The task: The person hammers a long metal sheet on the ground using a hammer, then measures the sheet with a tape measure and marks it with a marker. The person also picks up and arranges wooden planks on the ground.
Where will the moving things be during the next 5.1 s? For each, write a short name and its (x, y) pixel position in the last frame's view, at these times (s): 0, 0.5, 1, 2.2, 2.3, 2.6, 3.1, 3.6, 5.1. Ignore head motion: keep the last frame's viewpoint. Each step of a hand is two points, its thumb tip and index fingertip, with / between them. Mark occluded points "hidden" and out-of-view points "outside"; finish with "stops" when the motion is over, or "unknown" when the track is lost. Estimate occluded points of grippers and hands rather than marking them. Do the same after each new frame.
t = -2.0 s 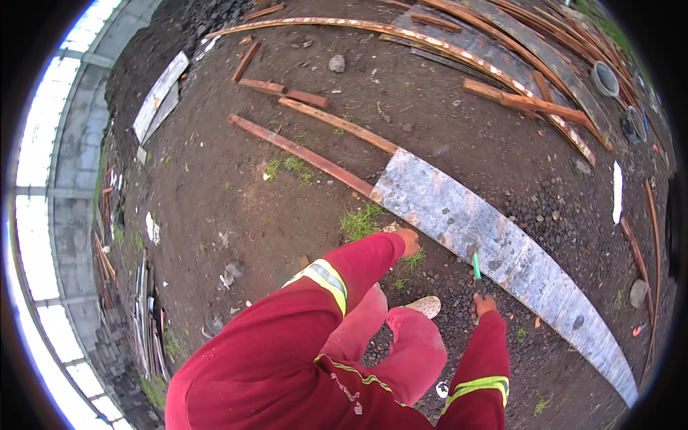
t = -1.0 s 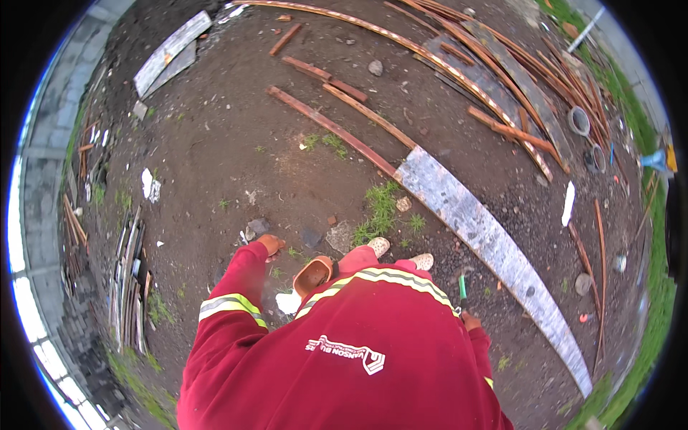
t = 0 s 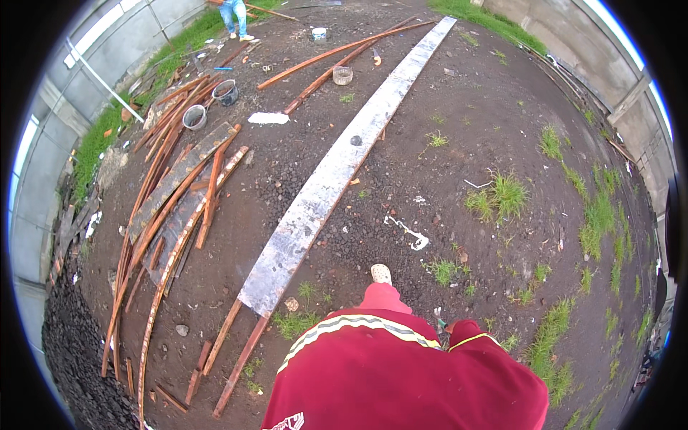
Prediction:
green-handled claw hammer: (441, 326) (433, 253) (465, 212) (470, 227) (472, 227) (483, 240) (463, 236) (465, 244) hidden
left hand: (316, 353)/(320, 357) (335, 314)/(336, 318) (316, 333)/(315, 337) (463, 212)/(461, 206) (467, 212)/(464, 207) (484, 230)/(481, 227) (460, 226)/(458, 222) (462, 245)/(462, 243) (356, 379)/(355, 383)
right hand: (443, 332)/(450, 330) (440, 267)/(444, 276) (469, 235)/(468, 240) (469, 247)/(455, 251) (470, 250)/(456, 252) (471, 265)/(457, 261) (459, 261)/(451, 260) (471, 244)/(458, 244) (387, 219)/(390, 220)

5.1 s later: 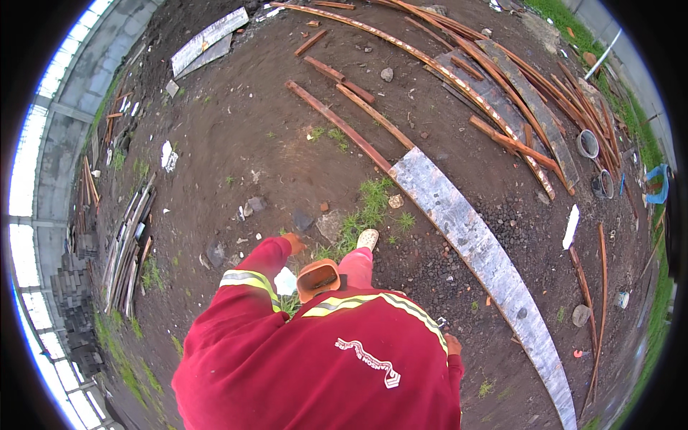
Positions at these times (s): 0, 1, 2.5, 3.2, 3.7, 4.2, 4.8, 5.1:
left hand: (305, 249)/(299, 244) (277, 202)/(276, 204) (478, 132)/(473, 128) (546, 134)/(541, 134) (569, 165)/(564, 164) (588, 198)/(585, 193) (609, 239)/(606, 236) (618, 257)/(616, 252)
right hand: (448, 332)/(446, 333) (443, 226)/(443, 232) (482, 300)/(477, 300) (531, 290)/(525, 292) (537, 308)/(529, 308) (574, 333)/(568, 337) (563, 332)/(557, 337) (628, 319)/(623, 318)

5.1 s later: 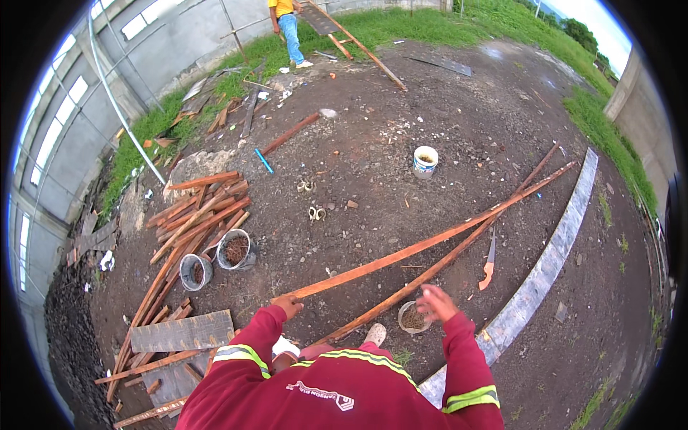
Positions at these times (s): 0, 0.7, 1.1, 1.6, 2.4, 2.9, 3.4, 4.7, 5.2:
left hand: (300, 307)/(296, 303) (279, 365)/(277, 364) (293, 376)/(289, 377) (310, 368)/(308, 366) (388, 353)/(379, 351) (361, 353)/(361, 358) (440, 303)/(435, 305) (546, 299)/(535, 289) (558, 291)/(545, 292)
right hand: (426, 292)/(423, 293) (412, 348)/(417, 357) (407, 384)/(403, 393) (442, 376)/(441, 380) (484, 250)/(475, 231) (518, 425)/(520, 425) (516, 428)/(512, 429) (576, 382)/(572, 383) (593, 334)/(590, 336)

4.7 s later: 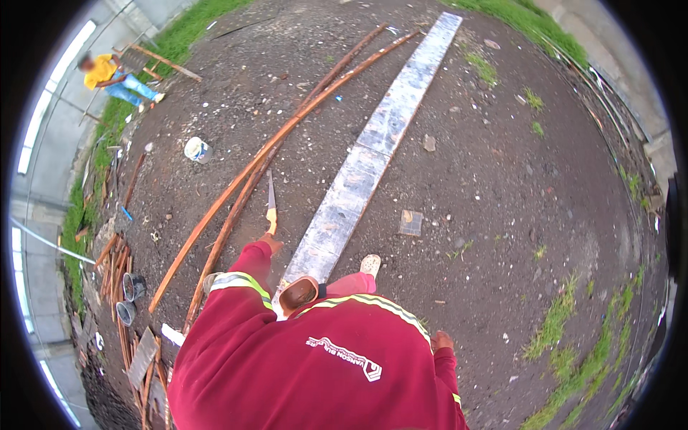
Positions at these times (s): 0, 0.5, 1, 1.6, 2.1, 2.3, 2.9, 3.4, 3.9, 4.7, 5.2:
green tape measure: hidden hidden hidden hidden hidden hidden (306, 134) (347, 123) (345, 120) (377, 148) (384, 125)
left hand: (282, 243)/(271, 235) (277, 235)/(270, 239) (322, 302)/(326, 312) (328, 301)/(327, 309) (252, 230)/(237, 237) (220, 212)/(203, 220) (307, 176)/(314, 168) (358, 203)/(345, 197) (373, 190)/(351, 181) (369, 200)/(370, 205) (376, 177)/(379, 180)
right hand: (442, 329)/(440, 328) (466, 250)/(464, 252) (460, 171)/(460, 174) (378, 140)/(381, 136) (204, 81)/(202, 90) (199, 18)/(182, 42) (319, 169)/(310, 159) (362, 140)/(366, 146) (367, 184)/(373, 180) (394, 142)/(393, 157) (376, 149)/(374, 157)

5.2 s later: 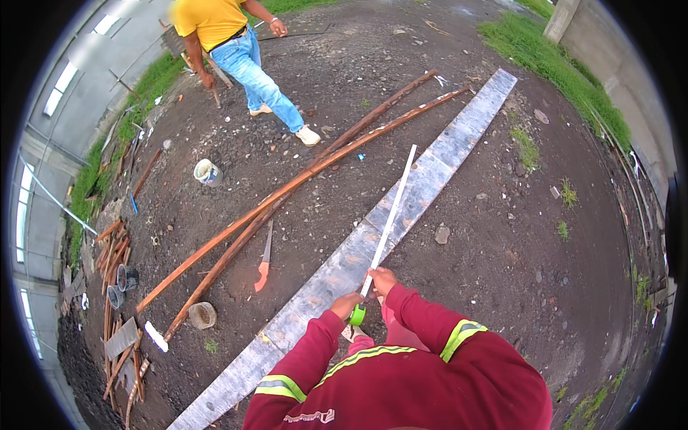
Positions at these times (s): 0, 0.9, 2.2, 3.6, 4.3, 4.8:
green tape measure: (357, 315) (373, 314) (404, 279) (329, 349) (337, 331) (371, 292)
left hand: (360, 299)/(363, 300) (365, 315)/(368, 322) (376, 294)/(377, 301) (337, 318)/(339, 322) (342, 317)/(342, 321) (365, 310)/(363, 316)
right hand: (369, 268)/(365, 275) (440, 188)/(433, 193) (447, 313)/(450, 323) (424, 320)/(426, 323) (440, 327)/(443, 329) (439, 313)/(441, 315)

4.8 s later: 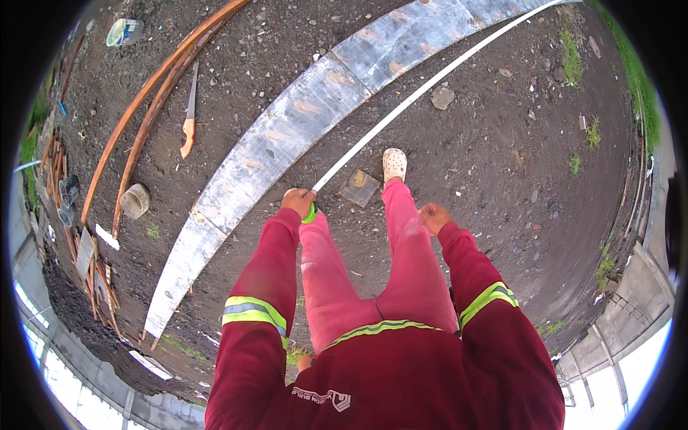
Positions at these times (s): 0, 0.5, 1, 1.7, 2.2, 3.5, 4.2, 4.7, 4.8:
green tape measure: (308, 213) (308, 191) (298, 184) (298, 164) (298, 165) (347, 216) (336, 198) (277, 328) (264, 345)
left hand: (314, 192)/(311, 197) (312, 171)/(309, 175) (300, 165)/(296, 170) (298, 148)/(292, 154) (298, 149)/(291, 156) (352, 202)/(353, 199) (344, 183)/(343, 181) (279, 317)/(279, 308) (265, 333)/(267, 326)
right hand: (417, 211)/(419, 214) (401, 243)/(409, 229) (403, 248)/(410, 235) (411, 251)/(417, 238) (413, 248)/(419, 236) (406, 279)/(415, 272) (416, 290)/(420, 284) (402, 251)/(415, 230) (388, 229)/(399, 206)

